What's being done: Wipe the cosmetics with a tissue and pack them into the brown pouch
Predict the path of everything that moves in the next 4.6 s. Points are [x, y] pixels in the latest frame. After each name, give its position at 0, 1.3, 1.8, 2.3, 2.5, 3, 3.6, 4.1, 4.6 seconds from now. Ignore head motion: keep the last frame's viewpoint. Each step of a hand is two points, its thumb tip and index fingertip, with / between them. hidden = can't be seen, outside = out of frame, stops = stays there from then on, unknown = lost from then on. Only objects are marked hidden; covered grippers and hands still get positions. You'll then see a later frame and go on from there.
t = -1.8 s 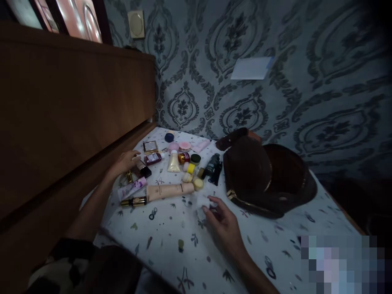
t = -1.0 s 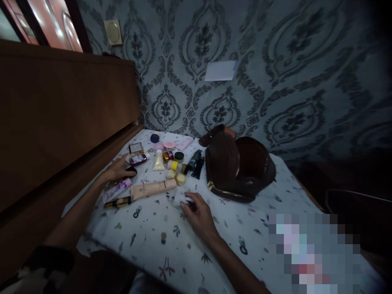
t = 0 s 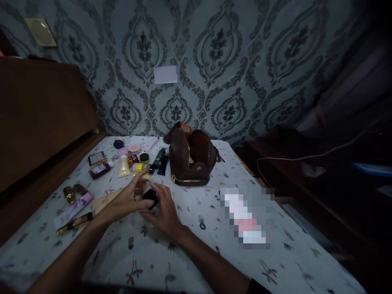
white tissue: [147, 188] [154, 193] [146, 196] [148, 201] [145, 198] [135, 200] [143, 202] [136, 209] [136, 210]
foundation bottle with black cap: [149, 196] [165, 184] [157, 186] [158, 190] [151, 196] [145, 201] [153, 196] [149, 199] [152, 197]
left hand: [152, 199]/[147, 170] [150, 200]/[158, 190] [148, 204]/[150, 192] [149, 208]/[150, 192] [147, 207]/[145, 187] [138, 199]/[144, 195] [142, 212]/[147, 197] [142, 211]/[146, 202] [143, 216]/[146, 198]
right hand: [144, 207]/[151, 182] [161, 187]/[158, 183] [156, 191]/[156, 183] [150, 195]/[153, 189] [147, 199]/[143, 197] [144, 205]/[146, 194] [150, 198]/[157, 189] [147, 201]/[148, 192] [150, 197]/[156, 191]

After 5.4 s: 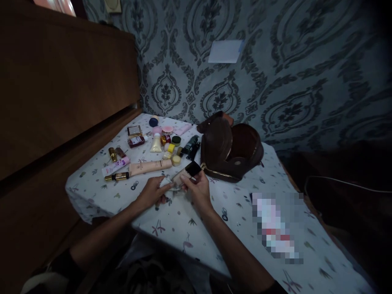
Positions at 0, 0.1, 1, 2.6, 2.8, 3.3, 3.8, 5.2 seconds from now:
white tissue: [170, 187] [169, 187] hidden [171, 188] [175, 194] [182, 200] [198, 204] [186, 195]
foundation bottle with black cap: [187, 174] [187, 174] [183, 162] hidden hidden [183, 163] stops
dark red bottle with white cap: [137, 140] [137, 140] [138, 140] [182, 173] [186, 182] [198, 189] [211, 184] [216, 185]
left hand: [176, 184]/[170, 188] [176, 184]/[170, 188] [139, 145]/[136, 140] [183, 182]/[178, 173] [185, 176]/[179, 177] [191, 170]/[190, 182] [207, 187]/[203, 186] [200, 180]/[202, 190]

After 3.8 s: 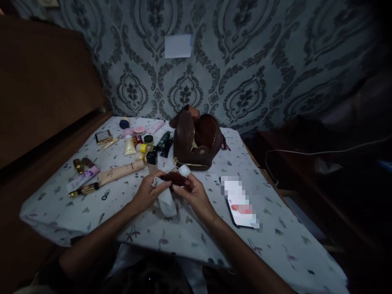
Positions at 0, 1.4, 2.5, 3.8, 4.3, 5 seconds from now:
white tissue: [165, 199] [154, 193] hidden hidden hidden [187, 191]
dark red bottle with white cap: [175, 177] [177, 174] [210, 135] [204, 147] stops
left hand: [171, 180]/[170, 180] [165, 175]/[171, 184] [191, 172]/[199, 159] stops
right hand: [173, 185]/[174, 173] [185, 179]/[185, 164] [201, 140]/[206, 135] [201, 149]/[201, 145] [205, 147]/[199, 146] [206, 147]/[201, 145]

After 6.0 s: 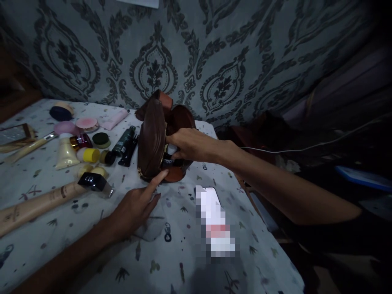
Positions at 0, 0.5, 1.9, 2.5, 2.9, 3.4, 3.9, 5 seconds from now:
white tissue: [149, 227] [147, 227] [94, 199] [95, 215] [111, 226] [107, 225] [115, 241] hidden
foundation bottle with black cap: [96, 184] [96, 184] [80, 180] [114, 180] [134, 181] [136, 184] [179, 182] [178, 151]
left hand: [158, 195]/[164, 170] [157, 194]/[165, 170] [73, 184]/[86, 178] [79, 183]/[83, 197] [99, 206]/[110, 191] [117, 218]/[117, 190] [122, 208]/[137, 187] [157, 191]/[170, 175]
right hand: [174, 155]/[168, 147] [184, 149]/[190, 150] [97, 205]/[88, 195] [86, 232]/[88, 224] [106, 208]/[114, 192] [123, 197]/[131, 188] [164, 192]/[175, 173] [164, 161]/[175, 150]

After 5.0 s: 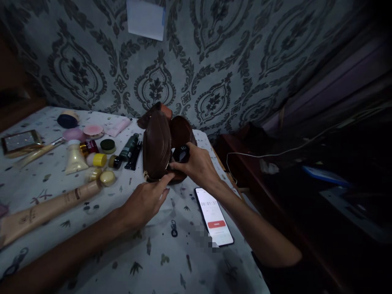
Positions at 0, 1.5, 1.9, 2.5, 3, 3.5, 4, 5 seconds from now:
white tissue: hidden hidden [156, 177] [156, 178] [154, 183] [154, 185] [151, 189] [139, 207]
left hand: [167, 189]/[177, 175] [165, 171]/[171, 157] [162, 158]/[166, 150] [164, 158]/[169, 149] [160, 161]/[168, 149] [160, 163]/[169, 149] [159, 167]/[167, 150] [139, 189]/[144, 177]
right hand: [171, 163]/[180, 154] [184, 149]/[179, 146] [171, 149]/[170, 145] [172, 157]/[172, 154] [171, 153]/[173, 146] [169, 154]/[170, 154] [177, 148]/[169, 149] [199, 152]/[185, 149]

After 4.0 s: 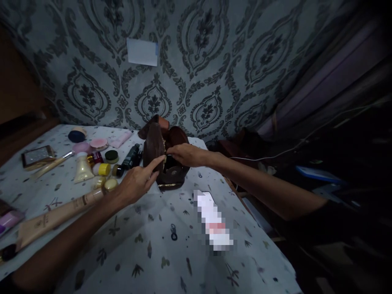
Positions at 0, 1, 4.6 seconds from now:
white tissue: [150, 193] [140, 210] hidden
left hand: [156, 172]/[164, 157] [139, 193]/[145, 183] [159, 152]/[168, 139]
right hand: [173, 155]/[166, 157] [192, 157]/[180, 156] [161, 160]/[164, 165]

